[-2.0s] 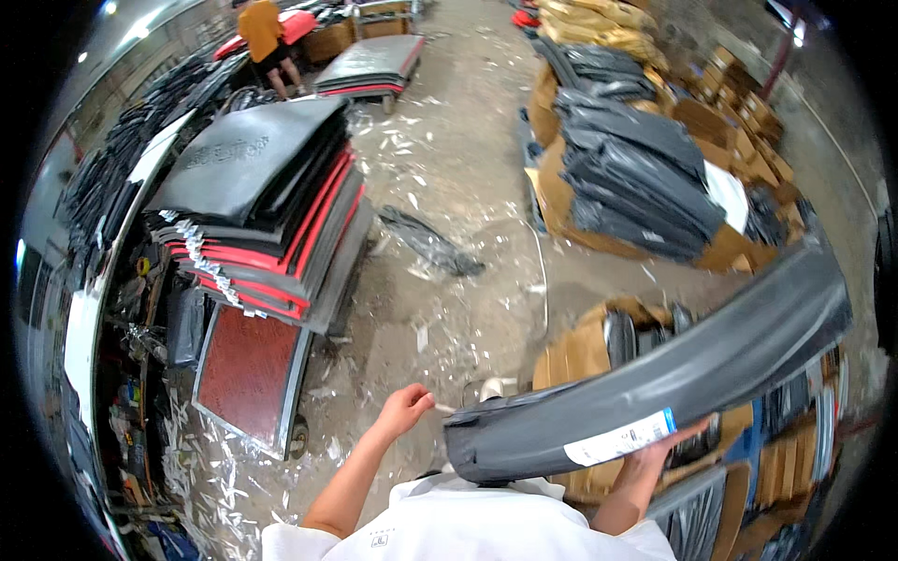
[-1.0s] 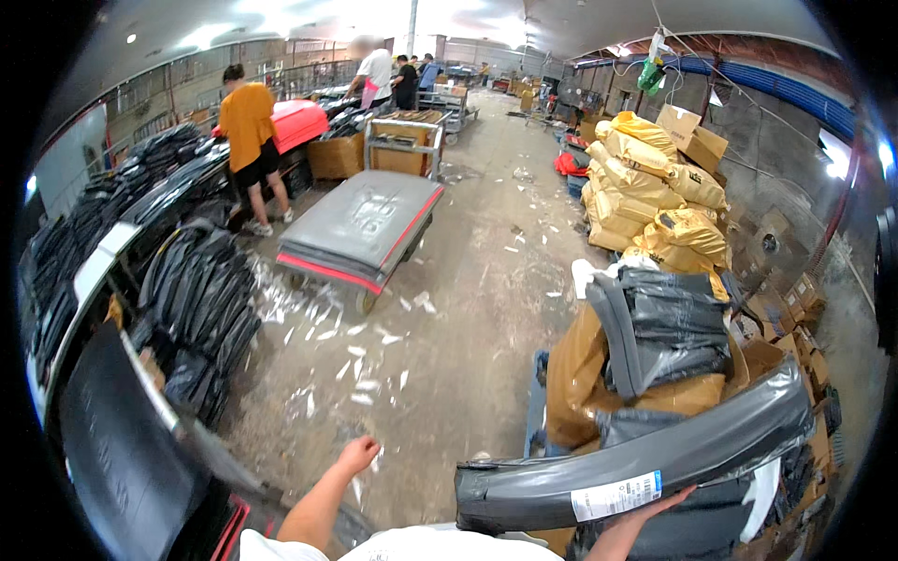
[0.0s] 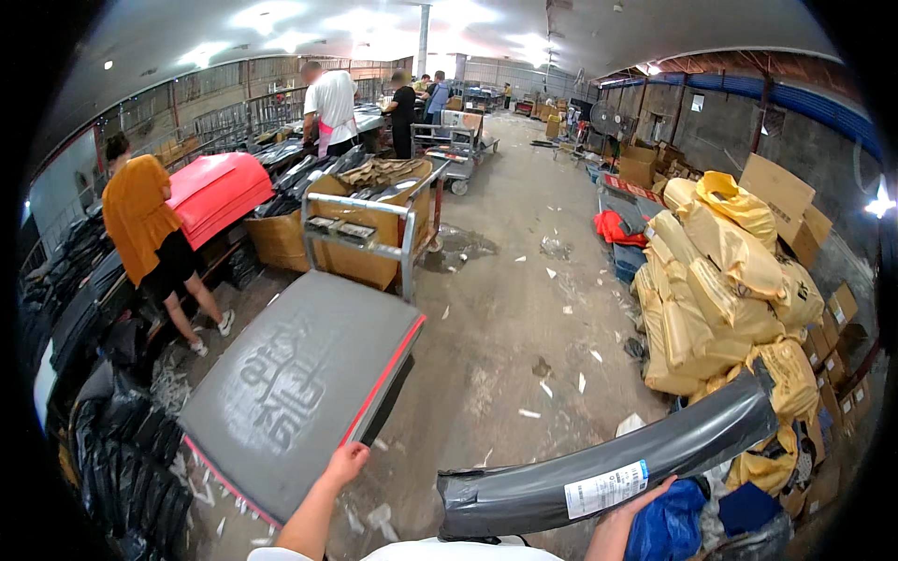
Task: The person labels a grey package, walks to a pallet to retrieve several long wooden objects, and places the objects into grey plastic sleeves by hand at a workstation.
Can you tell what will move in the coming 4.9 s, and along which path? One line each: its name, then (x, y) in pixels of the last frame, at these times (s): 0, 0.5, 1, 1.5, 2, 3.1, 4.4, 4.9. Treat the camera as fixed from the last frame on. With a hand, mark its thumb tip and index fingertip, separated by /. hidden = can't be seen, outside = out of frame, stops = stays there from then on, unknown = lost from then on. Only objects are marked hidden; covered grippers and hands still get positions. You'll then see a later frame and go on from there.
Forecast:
long grey plastic package: (624, 470) (526, 271) (406, 156) hidden hidden hidden hidden hidden
left hand: (367, 455)/(365, 456) (357, 490)/(354, 498) (394, 329)/(391, 333) (506, 412)/(513, 416) (500, 456)/(503, 458) unknown
right hand: (676, 475)/(656, 447) (570, 253)/(551, 251) (425, 142)/(416, 149) (397, 318)/(393, 330) (380, 382)/(377, 384) outside unknown

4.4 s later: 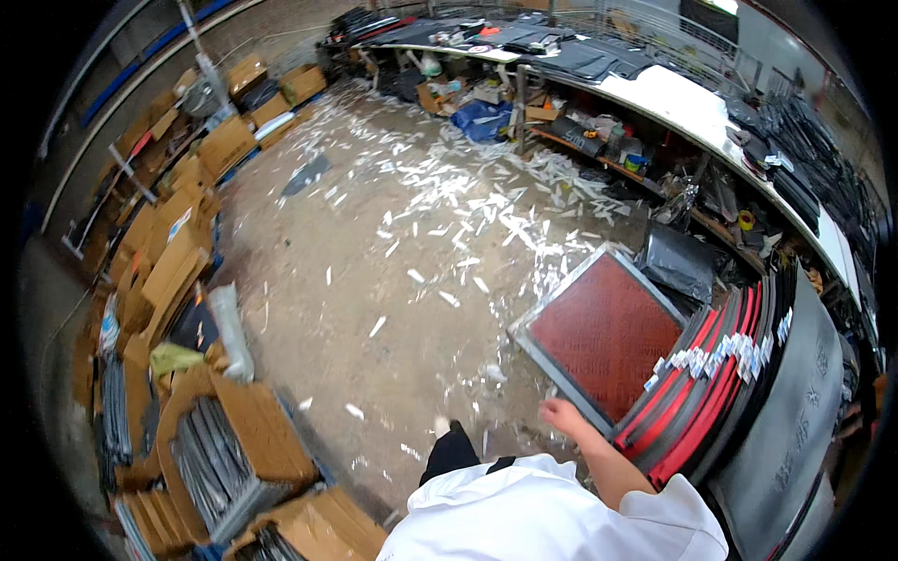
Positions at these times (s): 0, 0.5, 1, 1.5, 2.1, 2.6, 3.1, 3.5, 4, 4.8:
stack of shipping labels with metal clip: hidden hidden (768, 158) (768, 158) (771, 171) (721, 87) (680, 52) (672, 54) (732, 122) (711, 71)
left hand: (399, 528)/(399, 532) (366, 272)/(367, 276) (433, 220)/(427, 223) (589, 117)/(588, 119) (673, 126)/(673, 129) (700, 91)/(704, 88) (670, 72)/(671, 68) (658, 72)/(660, 69) (657, 78)/(657, 78) (654, 71)/(649, 69)
right hand: (541, 414)/(544, 411) (547, 396)/(547, 401) (568, 204)/(572, 209) (663, 186)/(663, 186) (768, 183)/(769, 190) (722, 107)/(724, 110) (686, 76)/(690, 77) (667, 74)/(667, 76) (734, 140)/(736, 144) (663, 72)/(661, 72)

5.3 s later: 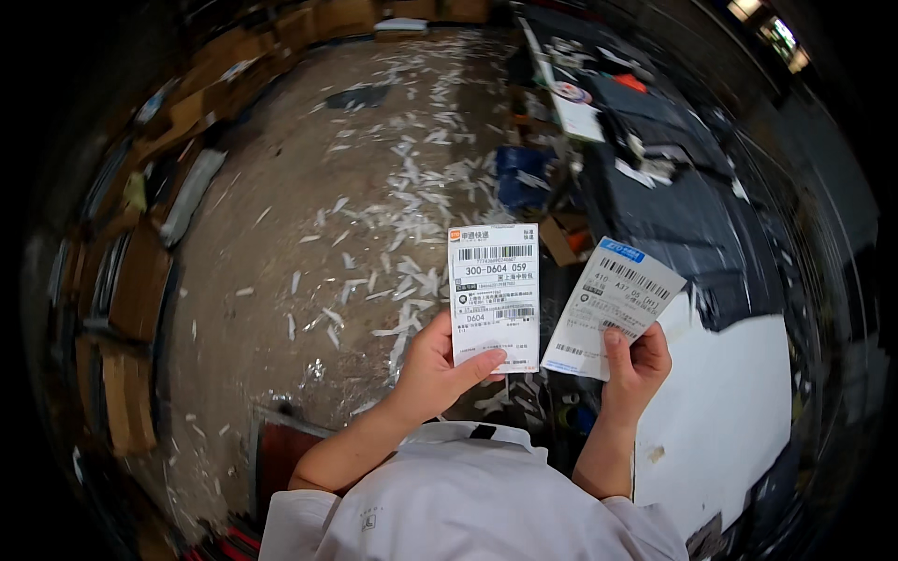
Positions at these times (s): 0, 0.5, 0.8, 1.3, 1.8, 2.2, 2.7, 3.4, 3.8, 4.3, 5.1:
shipping label with blue logo: (612, 309) (331, 177) (206, 197) (120, 320) hidden hidden hidden hidden hidden hidden hidden
shipping label with orange logo: (494, 297) (281, 227) (219, 218) (120, 298) (100, 375) (125, 433) (115, 434) (106, 435) (94, 417) (84, 398) hidden
left hand: (499, 355)/(495, 318) (295, 256)/(282, 235) (232, 238)/(213, 235) (130, 320)/(138, 313) (110, 389)/(115, 388) (124, 465)/(127, 464) (104, 492)/(106, 490) unknown
right hand: (608, 330)/(618, 321) (354, 207)/(338, 201) (234, 216)/(233, 212) (122, 290)/(117, 287) (91, 376)/(94, 386) (123, 433)/(127, 436) (143, 407)/(146, 406) (104, 436)/(106, 434) (106, 393)/(109, 391) (82, 400)/(83, 399) (78, 359)/(80, 357)

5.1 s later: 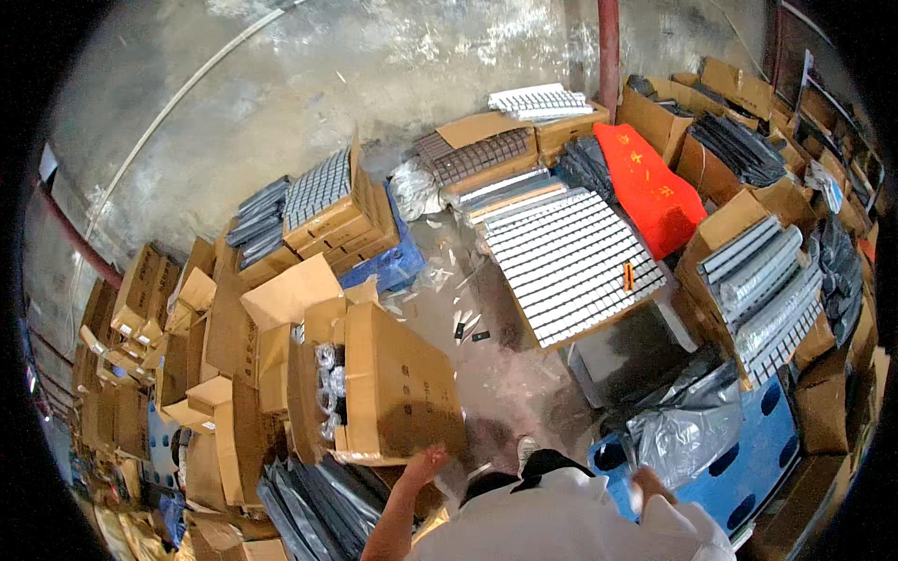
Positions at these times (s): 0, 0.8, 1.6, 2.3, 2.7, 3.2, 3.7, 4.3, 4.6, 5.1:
shipping label with orange logo: hidden (530, 293) (543, 223) (535, 259) (525, 230) (511, 225) (506, 232) hidden hidden hidden
wrapped pack of grey slats: (522, 208) (522, 208) (547, 206) (519, 198) stops
wrapped pack of light wooden slats: (514, 196) (514, 196) (514, 196) (514, 196) (514, 196) (514, 196) (525, 205) (515, 200) (542, 246) (533, 220)
left hand: (441, 460)/(440, 455) (462, 228)/(461, 230) (507, 226)/(512, 216) (509, 233)/(511, 223) (508, 225)/(505, 217) (497, 227)/(495, 218) (479, 238)/(478, 226) (465, 215)/(466, 227) (521, 238)/(516, 230) (517, 221)/(514, 217)
right hand: (628, 475)/(633, 470) (524, 281)/(527, 286) (538, 215)/(543, 224) (526, 249)/(539, 267) (520, 230)/(536, 230) (504, 222)/(514, 226) (499, 226)/(505, 234) (531, 215)/(524, 229) (522, 267)/(528, 289) (488, 248)/(512, 270)

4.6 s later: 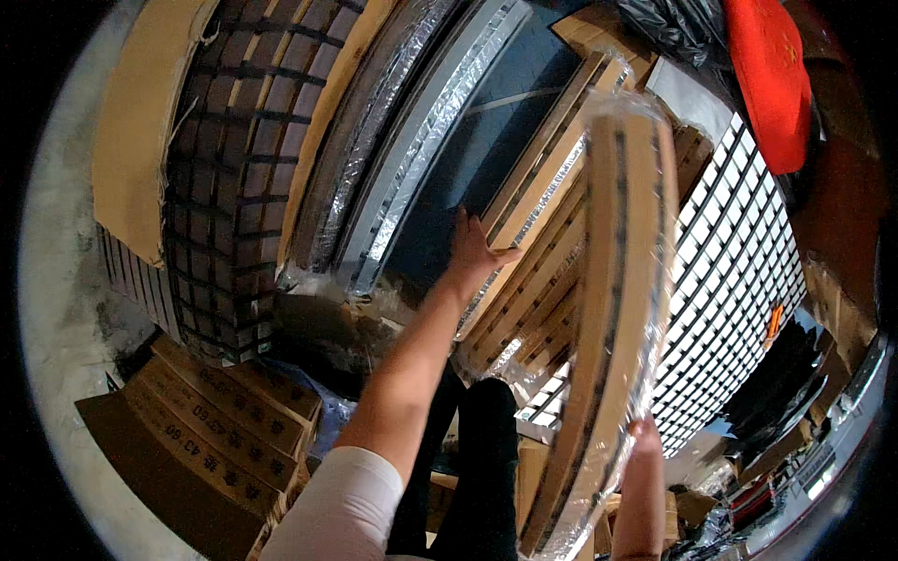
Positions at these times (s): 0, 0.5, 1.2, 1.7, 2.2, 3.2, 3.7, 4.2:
wrapped pack of light wooden slats: (617, 330) (643, 465) (654, 560) outside (701, 546) (726, 536) (740, 525) (775, 495)
wrapped pack of light wooden slats: (530, 196) (553, 224) (760, 480) (825, 482) (797, 507) (807, 506) (810, 495) (823, 478)
left hand: (513, 251)/(469, 212) (501, 266)/(464, 224) (718, 515)/(706, 452) unknown
right hand: (613, 431)/(612, 398) (581, 534)/(615, 484) outside outside (687, 560)/(682, 553) (719, 544)/(717, 539) (732, 532)/(729, 529) (769, 503)/(766, 500)

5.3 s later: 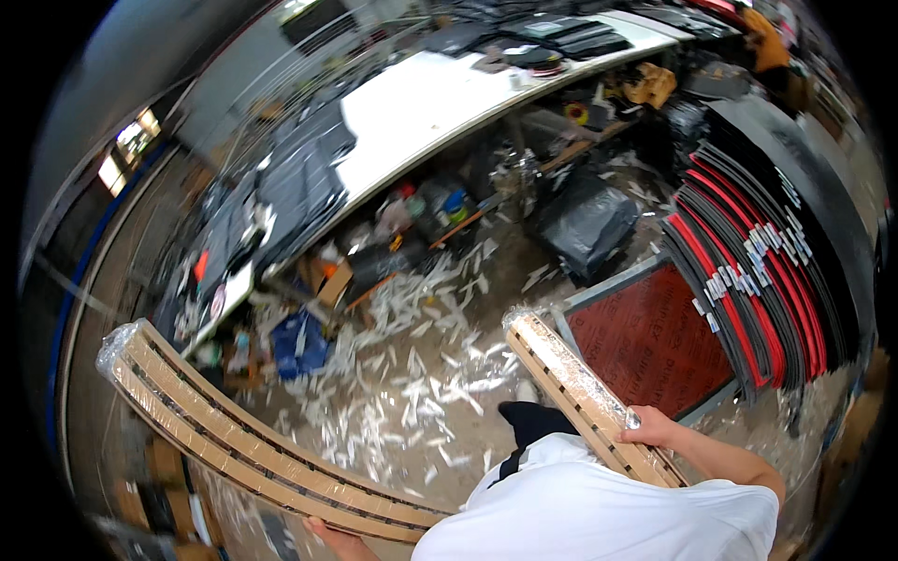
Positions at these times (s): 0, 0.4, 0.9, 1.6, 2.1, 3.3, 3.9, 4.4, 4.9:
shipping label with orange logo: hidden hidden hidden hidden hidden (574, 28) (576, 37) (558, 46) (555, 37)
wrapped pack of light wooden slats: (589, 403) (573, 289) (591, 239) (728, 83) (696, 20) (632, 21) stops
wrapped pack of light wooden slats: (253, 460) (323, 157) (476, 49) outside outside (625, 26) stops
left hand: (305, 519)/(303, 498) (329, 229)/(333, 221) (446, 90)/(452, 96) (541, 14)/(542, 24) (593, 11)/(592, 15) (583, 33)/(580, 36) (542, 40)/(542, 39) (540, 35)/(539, 34) (537, 45)/(532, 47)
right hand: (616, 440)/(622, 425) (580, 323)/(590, 323) (570, 272)/(580, 277) (723, 92)/(738, 113) (696, 27)/(708, 33) (574, 22)/(571, 22) (578, 35)/(573, 34) (557, 41)/(556, 37) (560, 30)/(555, 27)

